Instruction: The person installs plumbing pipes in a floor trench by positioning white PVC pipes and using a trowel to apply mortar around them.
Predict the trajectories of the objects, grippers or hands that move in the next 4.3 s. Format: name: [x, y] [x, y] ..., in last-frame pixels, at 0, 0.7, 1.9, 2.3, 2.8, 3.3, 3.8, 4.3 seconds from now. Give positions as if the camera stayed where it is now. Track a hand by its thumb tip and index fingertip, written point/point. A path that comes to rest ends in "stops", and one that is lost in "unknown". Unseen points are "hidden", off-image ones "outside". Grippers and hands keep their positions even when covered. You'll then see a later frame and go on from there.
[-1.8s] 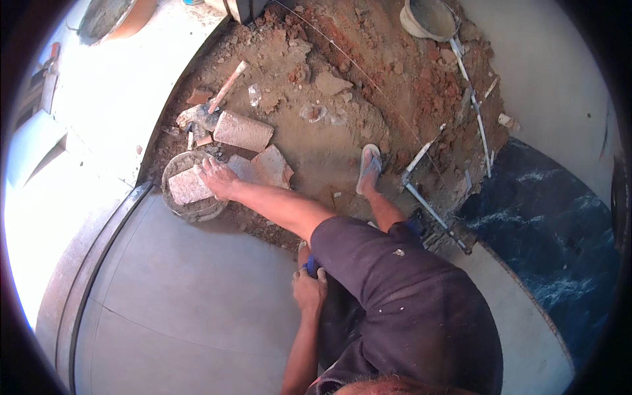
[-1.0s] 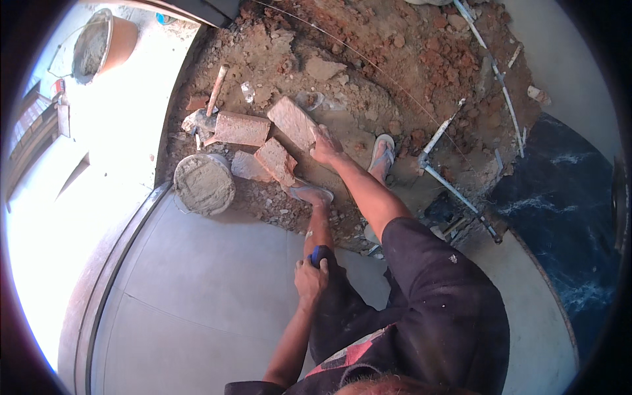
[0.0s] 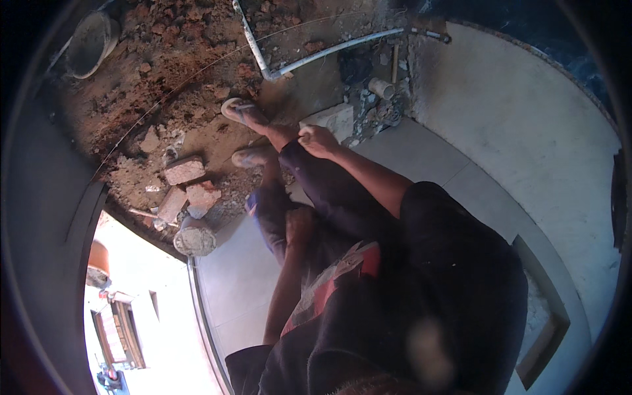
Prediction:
white PVC pipe assembly: [270, 74] [270, 74] [258, 76] [257, 71] stops
pointed trowel with pale handle: hidden hidden hidden hidden hidden [382, 136] [378, 136] [326, 62]
left hand: [314, 221]/[310, 214] [333, 251]/[336, 245] [294, 67]/[288, 60] [290, 65]/[283, 60] [287, 61]/[282, 58] [251, 53]/[248, 50] [252, 58]/[249, 50] [257, 50]/[247, 44]
right hand: [300, 143]/[300, 138] [378, 154]/[380, 154] [366, 61]/[363, 63] [377, 79]/[380, 81] [353, 127]/[352, 125] [379, 138]/[380, 134] [374, 136]/[376, 128] [349, 81]/[350, 71]

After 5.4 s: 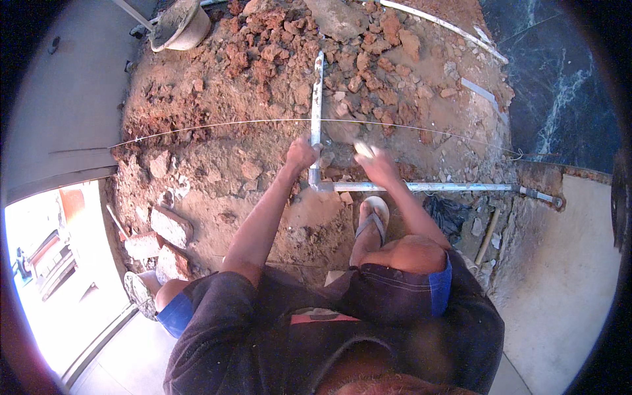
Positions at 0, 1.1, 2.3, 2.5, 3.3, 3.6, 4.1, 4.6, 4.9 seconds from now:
pointed trowel with pale handle: [350, 138] [348, 46] [340, 100] [350, 98] [346, 77] [401, 74] [350, 43] [444, 74] [360, 83]
flat grey concrete slab: [336, 17] [336, 17] [336, 17] [336, 17] [336, 17] [336, 17] [336, 17] [352, 10] [351, 28]
left hand: [319, 147]/[313, 139] [323, 126]/[310, 116] [323, 132]/[315, 132] [324, 132]/[316, 131] [319, 134]/[310, 133] [321, 136]/[311, 132] [321, 135]/[311, 132] [321, 134]/[312, 132] [322, 133]/[317, 132]
right hand: [357, 156]/[369, 154] [362, 51]/[375, 59] [357, 105]/[366, 98] [369, 107]/[379, 101] [364, 79]/[369, 91] [409, 85]/[411, 98] [362, 52]/[365, 64] [437, 81]/[440, 87] [378, 110]/[388, 100]

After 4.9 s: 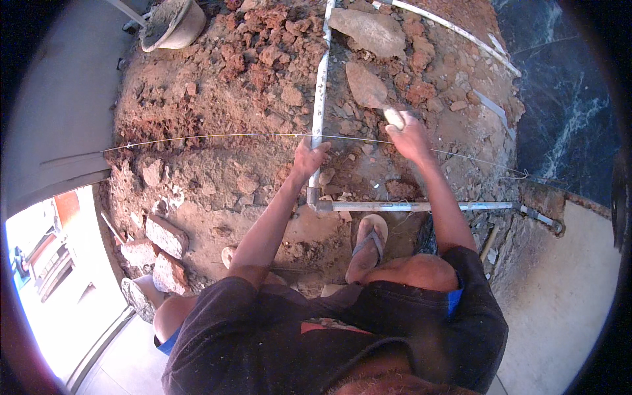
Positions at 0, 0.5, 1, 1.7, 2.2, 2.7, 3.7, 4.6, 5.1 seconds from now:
white PVC pipe assembly: [314, 203] [312, 204] [317, 202] [323, 203] [326, 202] [326, 202] [334, 206] [326, 202] [325, 203]
pointed trowel with pale handle: [373, 94] [330, 99] [364, 82] [298, 66] [298, 64] [324, 61] [322, 42] [325, 27] [324, 59]
left hand: [328, 144]/[322, 143] [328, 145]/[323, 144] [332, 138]/[330, 134] [332, 158]/[320, 140] [330, 156]/[321, 133] [329, 152]/[320, 133] [333, 159]/[325, 137] stops
right hand: [390, 126]/[402, 115] [341, 115]/[344, 98] [357, 120]/[364, 118] [262, 71]/[259, 78] [264, 79]/[267, 83] [310, 81]/[314, 85] [303, 56]/[310, 62] [313, 57]/[324, 53] [295, 87]/[298, 89]

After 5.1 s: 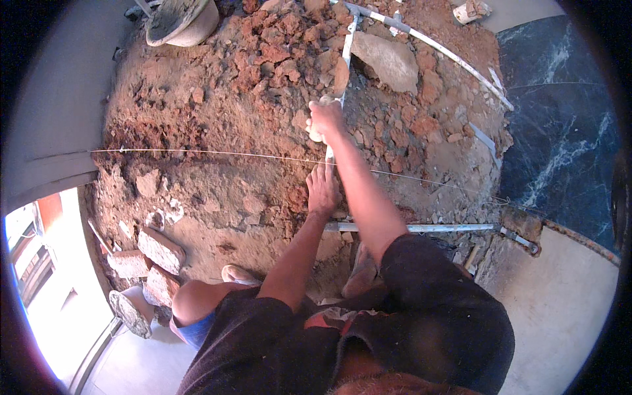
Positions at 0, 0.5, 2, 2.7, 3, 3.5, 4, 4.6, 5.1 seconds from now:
white PVC pipe assembly: [327, 225] [329, 226] [325, 226] [326, 225] [325, 225] [326, 221] [324, 215] [318, 211] [318, 211]
pointed trowel with pale handle: [338, 84] [307, 74] [395, 43] [459, 53] [493, 65] [385, 191] stops
flat grey concrete slab: [387, 61] [387, 61] [387, 61] [433, 49] [484, 61] [451, 92] stops
left hand: [333, 181]/[327, 160] [335, 184]/[327, 163] [334, 183]/[327, 161] [333, 180]/[325, 158] [335, 179]/[326, 160] [333, 174]/[327, 160] [321, 192]/[320, 177] [341, 193]/[337, 179] [359, 169]/[347, 161]
right hand: [306, 109]/[308, 111] [302, 58]/[300, 60] [376, 74]/[391, 66] [453, 55]/[463, 55] [482, 74]/[492, 82] [390, 222]/[394, 214] [385, 222]/[392, 217] stops

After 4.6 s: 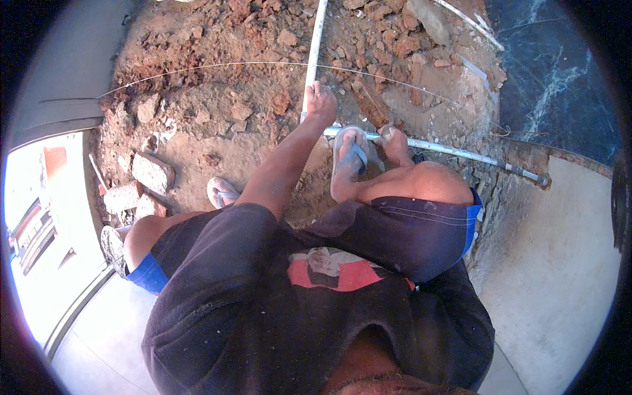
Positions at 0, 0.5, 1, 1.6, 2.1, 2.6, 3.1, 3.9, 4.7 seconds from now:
pointed trowel with pale handle: [373, 107] [377, 108] [378, 116] [399, 100] [342, 73] [415, 6] [387, 138] [377, 134] [433, 135]
small white plastic piece: hidden hidden [363, 85] [370, 76] [389, 44] [406, 15] [392, 15] stops
left hand: [328, 108]/[324, 95] [343, 83]/[331, 77] [362, 88]/[360, 79] [346, 108]/[340, 93] [332, 123]/[322, 100] [333, 119]/[321, 94] [306, 114]/[299, 98] [305, 114]/[295, 113] [299, 113]/[290, 115]
right hand: [374, 141]/[382, 134] [375, 142]/[382, 134] [376, 142]/[382, 134] [384, 124]/[388, 122] [366, 89]/[367, 86] [404, 35]/[414, 29] [405, 154]/[407, 158] [380, 167]/[384, 164] [431, 139]/[434, 142]

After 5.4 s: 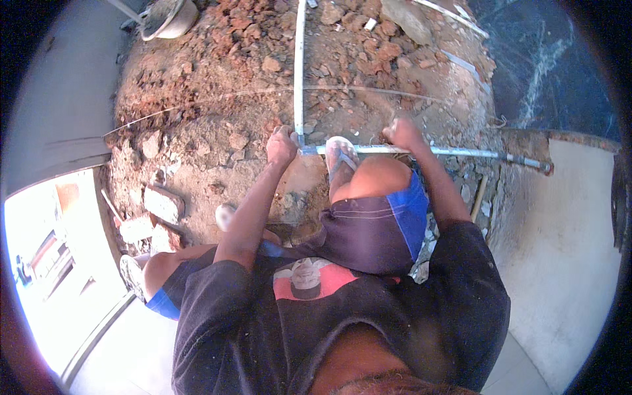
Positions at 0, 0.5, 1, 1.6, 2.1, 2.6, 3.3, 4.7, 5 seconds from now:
pointed trowel with pale handle: [379, 107] [365, 79] [361, 117] [363, 115] [363, 91] [347, 113] [339, 143] [330, 132] [312, 130]
left hand: [294, 133]/[290, 131] [301, 138]/[295, 134] [276, 124]/[271, 122] [286, 95]/[287, 76] [274, 101]/[273, 86] [309, 147]/[296, 137] [307, 139]/[291, 134] [303, 142]/[288, 138] [303, 143]/[287, 139]
right hand: [385, 132]/[396, 129] [371, 105]/[382, 105] [357, 126]/[368, 123] [370, 122]/[380, 119] [366, 112]/[378, 113] [368, 137]/[377, 126] [365, 141]/[366, 139] [355, 132]/[358, 131] [327, 129]/[334, 127]

